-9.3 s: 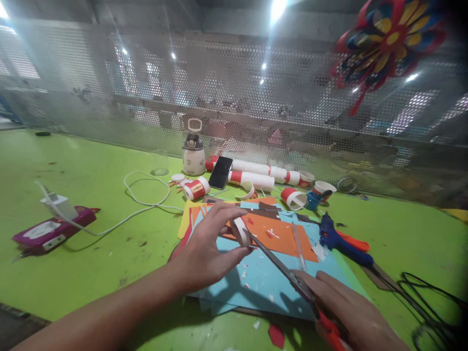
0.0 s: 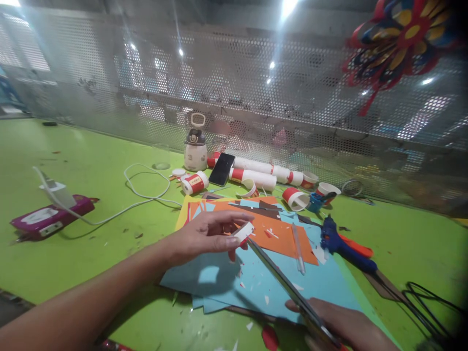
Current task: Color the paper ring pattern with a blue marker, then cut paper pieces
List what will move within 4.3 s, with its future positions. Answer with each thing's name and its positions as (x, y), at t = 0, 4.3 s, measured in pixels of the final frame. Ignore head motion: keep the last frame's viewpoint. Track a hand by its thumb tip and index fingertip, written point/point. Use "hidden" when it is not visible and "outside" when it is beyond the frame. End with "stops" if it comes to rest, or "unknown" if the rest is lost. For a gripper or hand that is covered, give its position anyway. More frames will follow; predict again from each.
white paper cup base ring: (243, 233) (234, 252)
left hand: (242, 242)/(257, 221) (234, 243)/(249, 258)

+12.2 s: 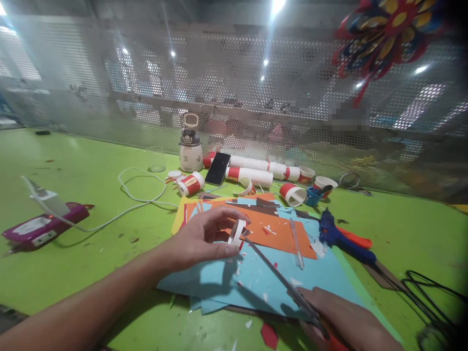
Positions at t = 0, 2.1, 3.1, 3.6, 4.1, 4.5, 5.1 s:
red-handled scissors: hidden hidden (295, 275) (294, 272) (297, 281) (279, 275) (279, 277)
white paper cup base ring: (237, 233) (235, 231) (231, 224) (225, 218) (226, 215) (224, 213) (225, 220)
left hand: (240, 253)/(245, 224) (246, 248)/(245, 221) (241, 243)/(241, 206) (231, 237)/(233, 202) (235, 229)/(230, 200) (229, 227)/(228, 202) (229, 232)/(230, 206)

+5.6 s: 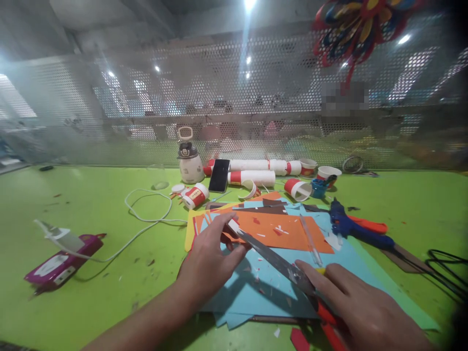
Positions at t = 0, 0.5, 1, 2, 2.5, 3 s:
right hand: (322, 295)/(299, 268) (318, 300)/(296, 270) (320, 297)/(299, 270) (324, 301)/(295, 273) (331, 302)/(297, 274) (328, 303)/(295, 275)

